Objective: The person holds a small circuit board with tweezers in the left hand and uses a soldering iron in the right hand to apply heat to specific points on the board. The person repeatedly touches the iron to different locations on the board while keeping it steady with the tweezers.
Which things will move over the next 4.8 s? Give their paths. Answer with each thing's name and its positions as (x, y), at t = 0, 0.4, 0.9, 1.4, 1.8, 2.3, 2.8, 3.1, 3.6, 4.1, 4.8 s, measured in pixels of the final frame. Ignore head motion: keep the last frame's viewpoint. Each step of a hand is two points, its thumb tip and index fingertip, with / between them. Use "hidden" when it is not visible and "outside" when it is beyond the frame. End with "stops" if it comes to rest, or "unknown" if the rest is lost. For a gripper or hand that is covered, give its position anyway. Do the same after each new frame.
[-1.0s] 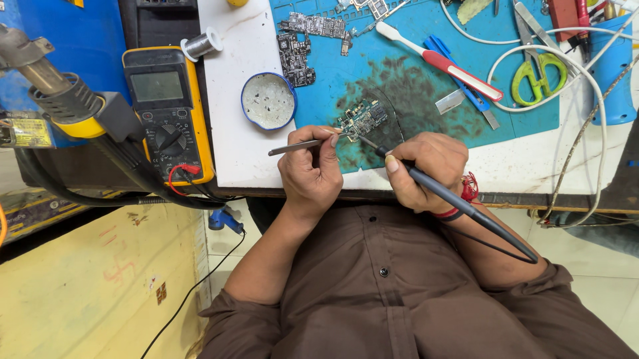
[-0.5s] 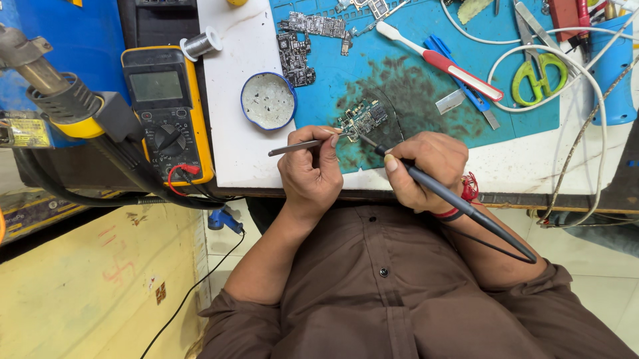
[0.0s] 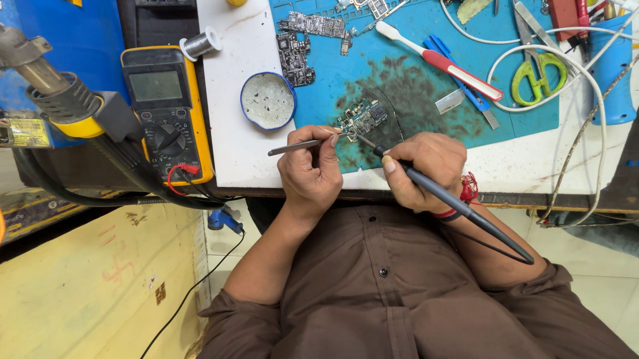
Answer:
dark grey soldering iron: (435, 189) (436, 190) (438, 189) (437, 189) (437, 189) (438, 190) (437, 189) (437, 189) (386, 151) (402, 154) (400, 150)
right hand: (389, 155)/(395, 155) (388, 156)/(396, 156) (387, 156)/(394, 156) (386, 156)/(393, 156) (387, 156)/(394, 156) (387, 156)/(394, 156) (387, 156)/(394, 156) (387, 157)/(395, 157) (375, 138)/(369, 113) (377, 137)/(388, 115) (370, 143)/(396, 110)

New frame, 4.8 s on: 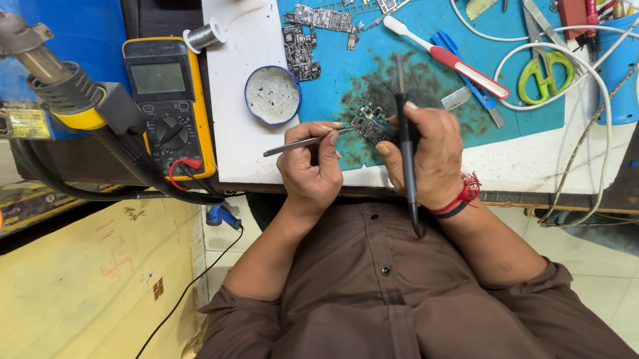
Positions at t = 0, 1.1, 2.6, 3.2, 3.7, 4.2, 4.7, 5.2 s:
metal tweezers: (305, 142) (312, 140) (311, 140) (312, 140) (312, 141) (310, 141) (308, 145) (368, 83)
dark grey soldering iron: (406, 148) (438, 187) (433, 185) (434, 184) (433, 185) (435, 187) (447, 195) (521, 193)
left hand: (334, 133)/(323, 128) (340, 132)/(332, 126) (339, 132)/(330, 126) (339, 132)/(331, 126) (340, 132)/(332, 128) (339, 132)/(330, 127) (339, 140)/(329, 134) (370, 103)/(351, 81)
right hand: (376, 139)/(404, 107) (388, 153)/(391, 147) (388, 153)/(389, 147) (388, 153)/(389, 147) (387, 154)/(390, 148) (388, 156)/(391, 149) (408, 160)/(411, 150) (502, 170)/(524, 146)

